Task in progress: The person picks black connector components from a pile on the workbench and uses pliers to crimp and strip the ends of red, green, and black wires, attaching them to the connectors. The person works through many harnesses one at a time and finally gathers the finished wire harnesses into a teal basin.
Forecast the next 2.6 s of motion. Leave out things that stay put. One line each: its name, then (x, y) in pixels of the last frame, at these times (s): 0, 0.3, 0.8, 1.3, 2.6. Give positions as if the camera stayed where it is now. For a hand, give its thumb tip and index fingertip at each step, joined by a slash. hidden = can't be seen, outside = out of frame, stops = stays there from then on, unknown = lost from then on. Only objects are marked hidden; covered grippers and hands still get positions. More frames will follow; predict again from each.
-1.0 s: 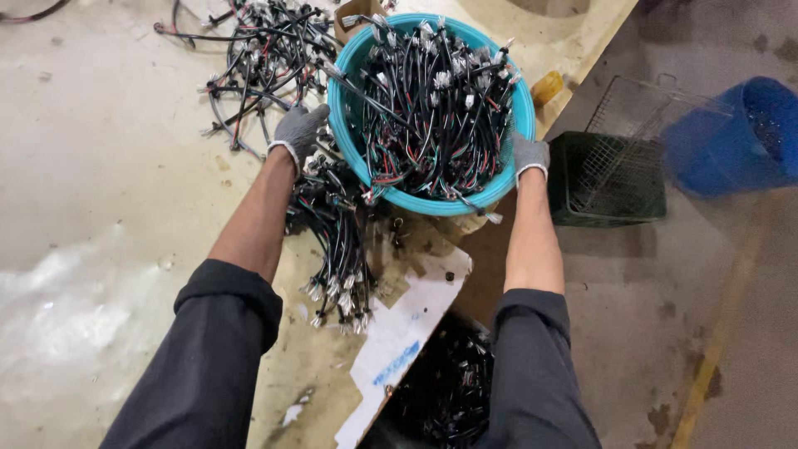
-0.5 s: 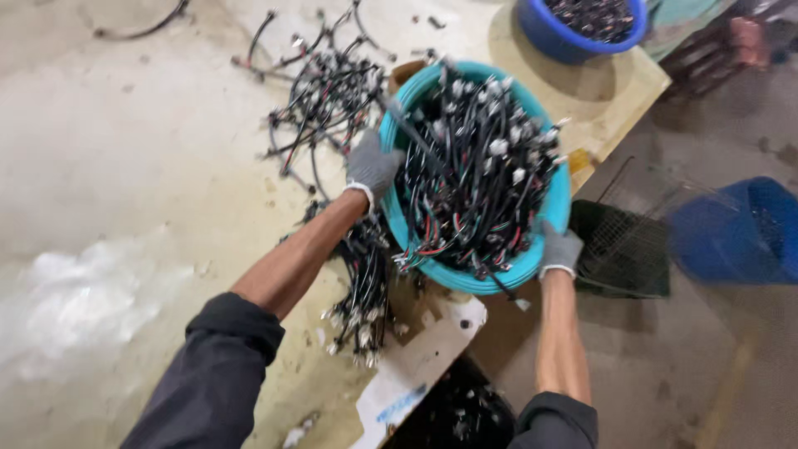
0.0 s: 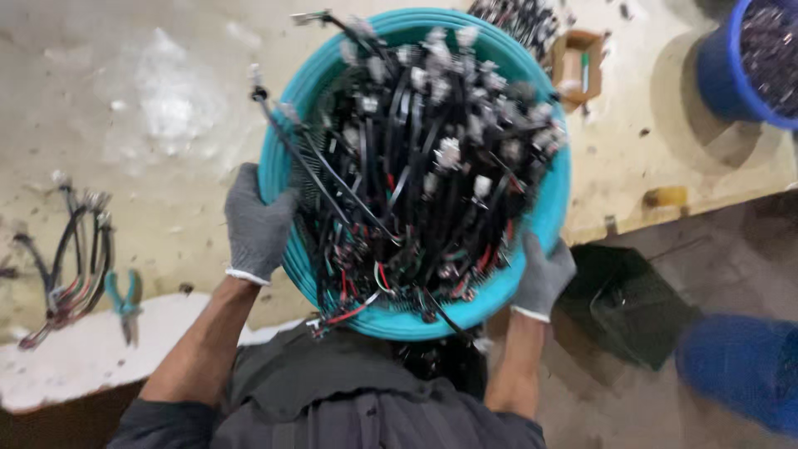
teal basin of wire harnesses: (414, 173) (310, 244) (289, 264) (332, 223) (187, 273)
left hand: (298, 185)/(277, 186) (223, 266)/(207, 262) (261, 302)/(220, 263) (307, 290)/(237, 271) outside
right hand: (529, 232)/(537, 228) (409, 246)/(423, 245) (317, 298)/(347, 272) (430, 221)/(432, 190) (156, 315)/(145, 286)

